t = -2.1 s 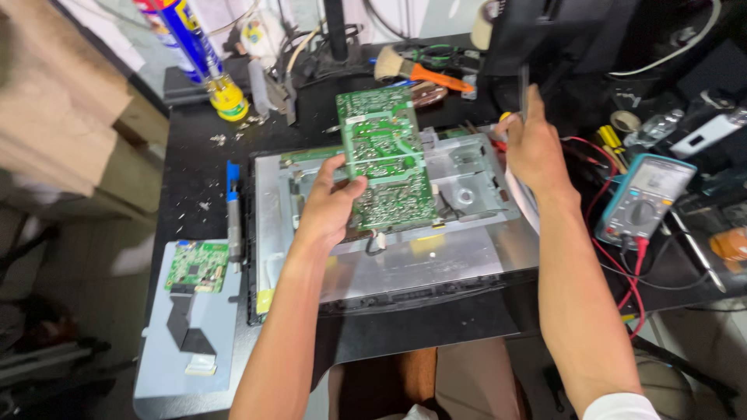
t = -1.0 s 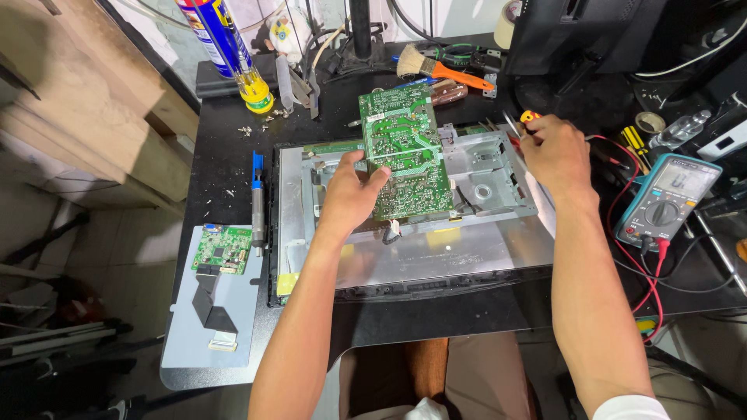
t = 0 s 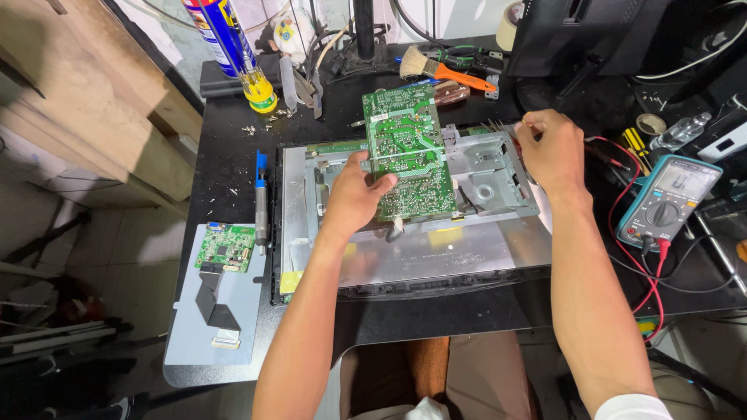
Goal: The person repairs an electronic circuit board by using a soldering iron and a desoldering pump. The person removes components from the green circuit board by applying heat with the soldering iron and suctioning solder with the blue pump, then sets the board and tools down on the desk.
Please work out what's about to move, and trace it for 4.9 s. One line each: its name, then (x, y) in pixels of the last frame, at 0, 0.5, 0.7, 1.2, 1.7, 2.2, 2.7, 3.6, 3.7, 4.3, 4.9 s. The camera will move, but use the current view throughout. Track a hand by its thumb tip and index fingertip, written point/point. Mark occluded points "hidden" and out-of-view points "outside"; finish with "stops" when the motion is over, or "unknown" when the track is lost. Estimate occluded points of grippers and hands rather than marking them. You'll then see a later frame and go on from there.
large green circuit board: (409, 153) (409, 157) (421, 157) (428, 170) (428, 163) (433, 162) (408, 150) stops
left hand: (395, 178)/(371, 154) (392, 176)/(379, 162) (399, 181)/(388, 164) (411, 197)/(392, 174) (407, 187)/(396, 165) (404, 172)/(379, 158) (720, 155)/(706, 137) outside outside outside (516, 88)/(518, 85)
right hand: (520, 124)/(527, 117) (500, 119)/(500, 115) (496, 122)/(497, 116) (467, 142)/(469, 133) (449, 148)/(459, 129) (472, 132)/(481, 114) outside outside outside outside outside

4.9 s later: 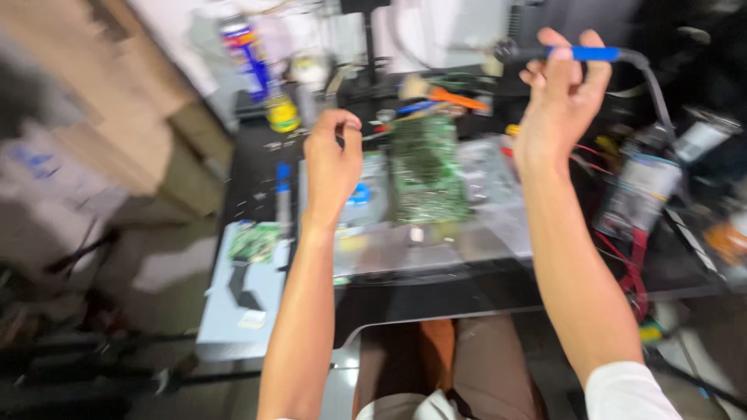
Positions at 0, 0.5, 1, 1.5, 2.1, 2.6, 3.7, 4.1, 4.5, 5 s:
blue-handled soldering iron: (531, 54) (402, 112) (359, 143) (358, 154) (381, 161) (382, 164) (388, 174) stops
blue and silver desoldering pump: (284, 204) (284, 204) (90, 249) (157, 177) (204, 199) (217, 202) (220, 205) (215, 210) (215, 222) (221, 224)
left hand: (351, 124)/(352, 121) (231, 219)/(206, 207) (137, 234)/(130, 232) (181, 157)/(200, 139) (221, 181)/(233, 171) (234, 185)/(242, 178) (230, 189)/(238, 181) (230, 193)/(236, 182) (240, 204)/(228, 187) (249, 207)/(238, 190)
right hand: (560, 56)/(586, 37) (427, 96)/(433, 84) (363, 125)/(379, 104) (362, 134)/(381, 109) (389, 144)/(407, 119) (391, 150)/(409, 126) (396, 158)/(417, 137) stops

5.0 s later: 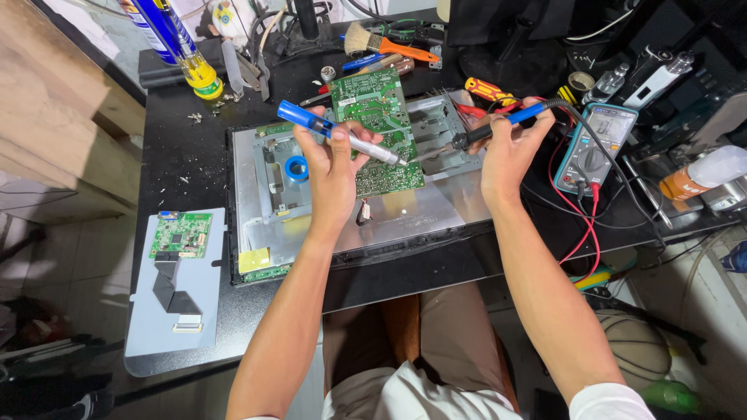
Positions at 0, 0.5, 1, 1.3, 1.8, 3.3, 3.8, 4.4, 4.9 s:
blue-handled soldering iron: (481, 133) (482, 133) (485, 128) (489, 132) (476, 114) (466, 111) (467, 125) (479, 128) (479, 129)
blue and silver desoldering pump: (342, 134) (362, 137) (403, 128) (358, 113) (209, 109) (248, 115) (323, 112) (324, 119) (324, 121)
left hand: (337, 130)/(324, 110) (373, 138)/(354, 115) (423, 144)/(403, 114) (382, 118)/(364, 91) (141, 103)/(206, 102) (237, 107)/(230, 88) (316, 99)/(312, 81) (319, 108)/(314, 94) (316, 111)/(312, 95)
right hand: (499, 117)/(525, 100) (499, 117)/(525, 102) (498, 118)/(526, 103) (504, 116)/(530, 101) (506, 101)/(531, 84) (494, 83)/(528, 62) (489, 104)/(535, 80) (503, 107)/(549, 87) (503, 107)/(546, 84)

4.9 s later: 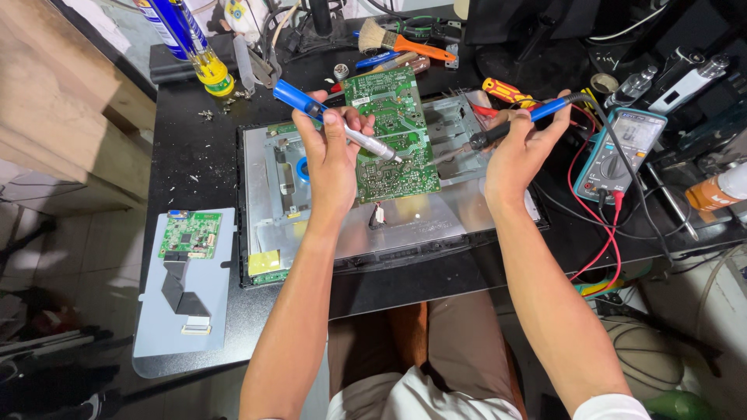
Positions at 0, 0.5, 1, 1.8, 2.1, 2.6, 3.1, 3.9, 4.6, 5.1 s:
blue-handled soldering iron: (496, 133) (494, 133) (494, 137) (496, 138) (496, 139) (496, 139) (503, 130) (455, 78) (478, 112) (477, 128)
blue and silver desoldering pump: (337, 124) (348, 129) (346, 136) (359, 143) (363, 143) (386, 142) (338, 125) (150, 143) (208, 123) (316, 128)
left hand: (330, 113)/(326, 96) (343, 118)/(338, 103) (340, 127)/(332, 111) (361, 134)/(349, 121) (367, 136)/(356, 123) (403, 143)/(389, 128) (350, 124)/(334, 100) (118, 139)/(147, 136) (196, 114)/(196, 101) (311, 121)/(293, 99)
right hand: (523, 112)/(568, 89) (522, 114)/(568, 93) (520, 116)/(564, 100) (519, 120)/(563, 106) (519, 121)/(562, 104) (518, 122)/(565, 106) (536, 117)/(574, 112) (479, 73)/(531, 38) (498, 90)/(540, 66) (497, 108)/(539, 81)

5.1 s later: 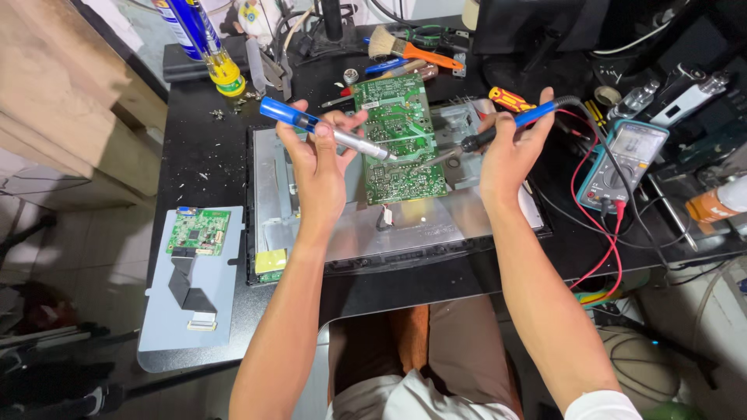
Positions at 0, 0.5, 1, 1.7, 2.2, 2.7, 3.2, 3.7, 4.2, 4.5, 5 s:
blue and silver desoldering pump: (328, 132) (337, 135) (339, 137) (339, 139) (344, 141) (344, 143) (349, 149) (355, 151) (372, 152) (387, 146) (276, 120)
left hand: (323, 125)/(306, 102) (336, 128)/(322, 108) (337, 131)/(320, 110) (337, 133)/(320, 113) (342, 135)/(327, 115) (344, 137)/(328, 117) (349, 144)/(332, 124) (360, 147)/(341, 125) (388, 153)/(368, 131) (410, 155)/(393, 132) (262, 119)/(263, 89)
right hand: (506, 117)/(549, 92) (505, 123)/(546, 96) (507, 128)/(534, 109) (513, 131)/(536, 119) (512, 132)/(534, 122) (511, 130)/(534, 121) (512, 132)/(533, 121) (511, 131)/(533, 122) (510, 132)/(533, 123) (510, 127)/(532, 123) (531, 118)/(549, 116)

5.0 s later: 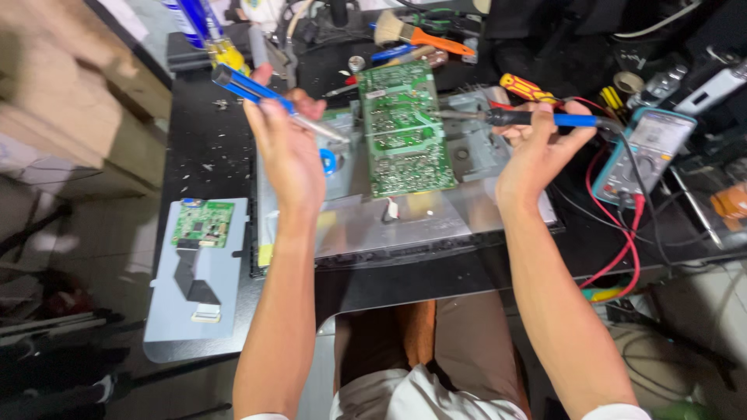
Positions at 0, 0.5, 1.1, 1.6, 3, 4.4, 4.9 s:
blue-handled soldering iron: (511, 118) (473, 91) (490, 92) (515, 130) (507, 138) (510, 141) (507, 147)
blue and silver desoldering pump: (281, 106) (181, 123) (164, 123) (324, 119) (348, 130) (351, 137) (349, 138)
left hand: (266, 105)/(268, 73) (124, 124)/(170, 119) (153, 115)/(164, 108) (318, 110)/(316, 97) (348, 121)/(345, 112) (349, 129)/(340, 109) (347, 131)/(338, 110)
right hand: (547, 106)/(567, 103) (505, 76)/(532, 66) (518, 80)/(555, 62) (535, 118)/(583, 96) (526, 118)/(584, 99) (526, 124)/(574, 100) (525, 131)/(571, 106)

